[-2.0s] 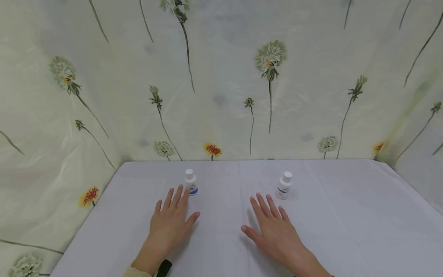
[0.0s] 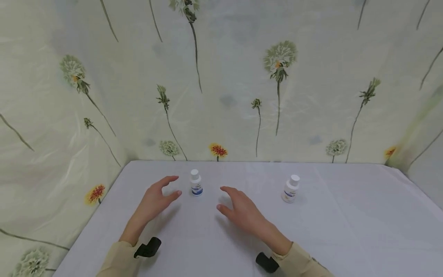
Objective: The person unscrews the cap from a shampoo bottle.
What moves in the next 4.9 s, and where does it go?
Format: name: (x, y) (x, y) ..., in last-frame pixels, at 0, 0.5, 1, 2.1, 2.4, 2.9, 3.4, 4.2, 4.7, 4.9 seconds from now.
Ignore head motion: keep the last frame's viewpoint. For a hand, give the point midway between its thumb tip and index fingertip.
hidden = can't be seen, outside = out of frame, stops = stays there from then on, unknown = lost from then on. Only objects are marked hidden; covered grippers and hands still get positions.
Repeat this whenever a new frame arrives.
left hand: (189, 183) (194, 180) (196, 177) (201, 173) (203, 172) (204, 171) (205, 172) (207, 174) (209, 174) (211, 175)
right hand: (228, 195) (223, 190) (218, 187) (209, 183) (207, 183) (204, 182) (204, 183) (206, 185) (210, 187) (211, 188)

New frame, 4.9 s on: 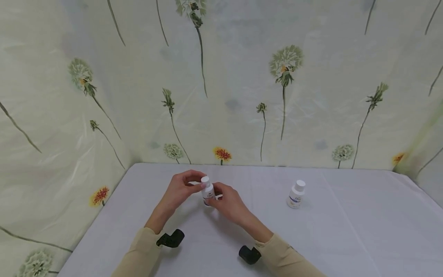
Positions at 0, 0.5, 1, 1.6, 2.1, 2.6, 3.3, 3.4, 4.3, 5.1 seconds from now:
small white bottle with blue label: (208, 193) (213, 195) (220, 198) (229, 202) (236, 207) (243, 215) (250, 219) stops
white screw cap: (206, 181) (210, 182) (218, 184) (227, 188) (234, 193) (240, 200) (247, 205) stops
left hand: (215, 179) (220, 180) (227, 183) (236, 187) (244, 191) (250, 198) (258, 200) (258, 200) (262, 203) (258, 203)
right hand: (215, 191) (220, 192) (226, 195) (235, 199) (242, 204) (248, 210) (254, 216) stops

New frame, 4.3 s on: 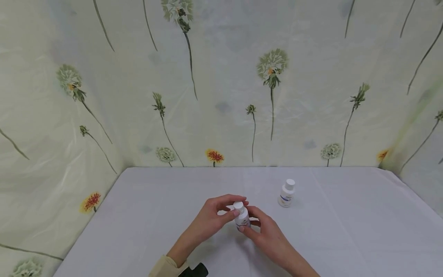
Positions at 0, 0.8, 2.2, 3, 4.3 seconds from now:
left hand: (252, 202) (248, 203) (244, 206) (247, 206) (244, 208)

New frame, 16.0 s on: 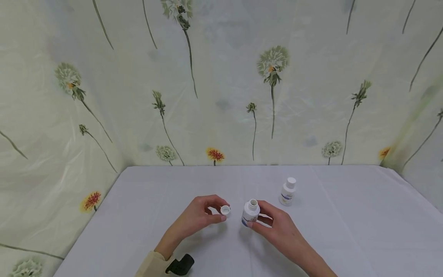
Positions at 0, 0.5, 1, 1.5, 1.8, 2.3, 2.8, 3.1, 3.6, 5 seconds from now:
small white bottle with blue label: (251, 213) (250, 214) (248, 209) (239, 206) (237, 204) (231, 195) (226, 189) (223, 187) (220, 187) (219, 187)
white screw cap: (226, 211) (220, 209) (211, 205) (202, 202) (200, 199) (198, 195) (196, 191) stops
left hand: (236, 210) (231, 207) (221, 204) (213, 201) (210, 199) (209, 194) (207, 190) stops
right hand: (254, 210) (253, 212) (251, 207) (245, 203) (242, 201) (237, 194) (232, 187) stops

